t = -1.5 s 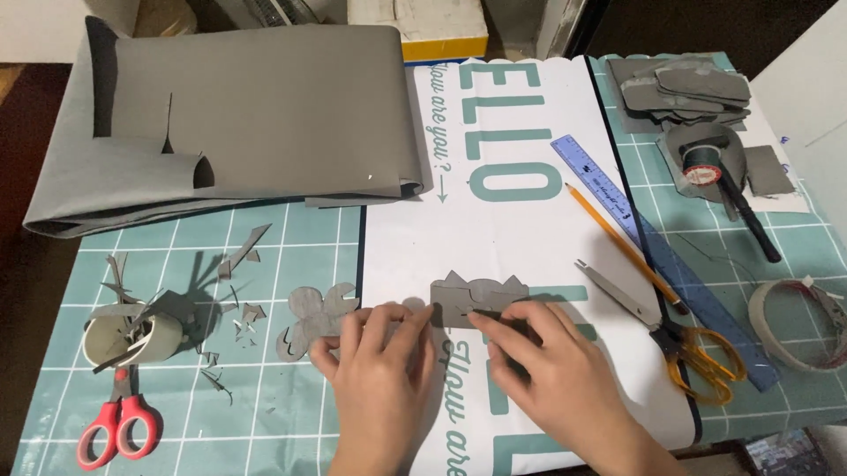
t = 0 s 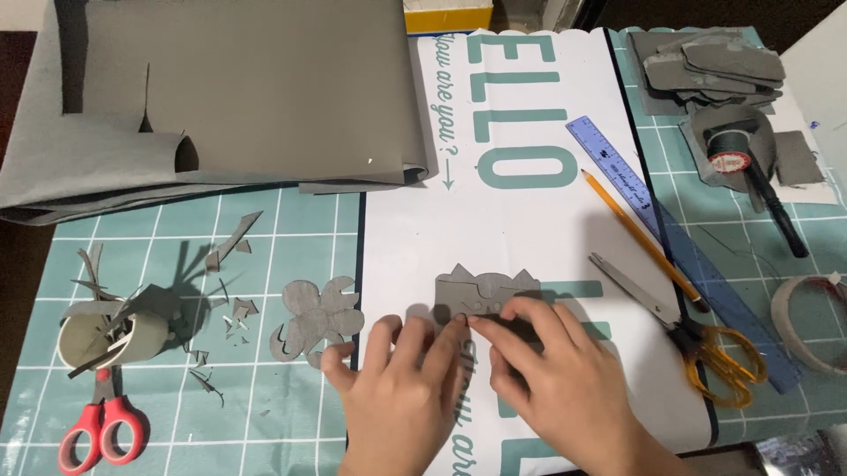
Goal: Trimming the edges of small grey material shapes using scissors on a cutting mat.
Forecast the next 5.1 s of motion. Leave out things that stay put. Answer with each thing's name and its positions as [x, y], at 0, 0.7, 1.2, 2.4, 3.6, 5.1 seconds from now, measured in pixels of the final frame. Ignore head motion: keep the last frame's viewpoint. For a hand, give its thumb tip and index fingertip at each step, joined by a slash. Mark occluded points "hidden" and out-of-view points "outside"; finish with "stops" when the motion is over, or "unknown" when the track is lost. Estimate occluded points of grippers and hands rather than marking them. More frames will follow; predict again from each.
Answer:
tiny grey material strip: hidden hidden [476, 314] [520, 401] [562, 389] [584, 391]
small white sliver of tape: hidden hidden hidden hidden [587, 381] [689, 362]
left hand: [453, 340]/[458, 317] [452, 340]/[461, 322] [454, 344]/[463, 317] [517, 415]/[509, 412] [553, 389]/[547, 393] [576, 396]/[578, 391]
right hand: [499, 346]/[479, 322] [508, 335]/[484, 313] [512, 336]/[492, 309] [530, 398]/[532, 403] [609, 392]/[592, 376] [744, 357]/[715, 352]

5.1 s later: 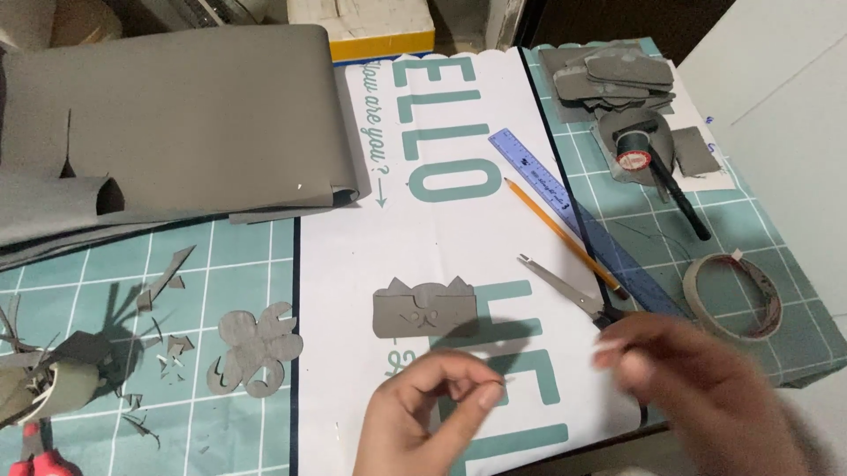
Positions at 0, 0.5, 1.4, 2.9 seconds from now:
tiny grey material strip: [503, 385] [524, 391] [516, 401] [477, 386]
small white sliver of tape: [607, 346] [561, 407] [522, 395] hidden
left hand: [495, 391]/[498, 386] [511, 399]/[518, 400] [505, 406]/[507, 404] [468, 392]/[470, 394]
right hand: [651, 336]/[628, 335] [574, 419]/[556, 398] [537, 398]/[533, 400] [778, 265]/[774, 270]

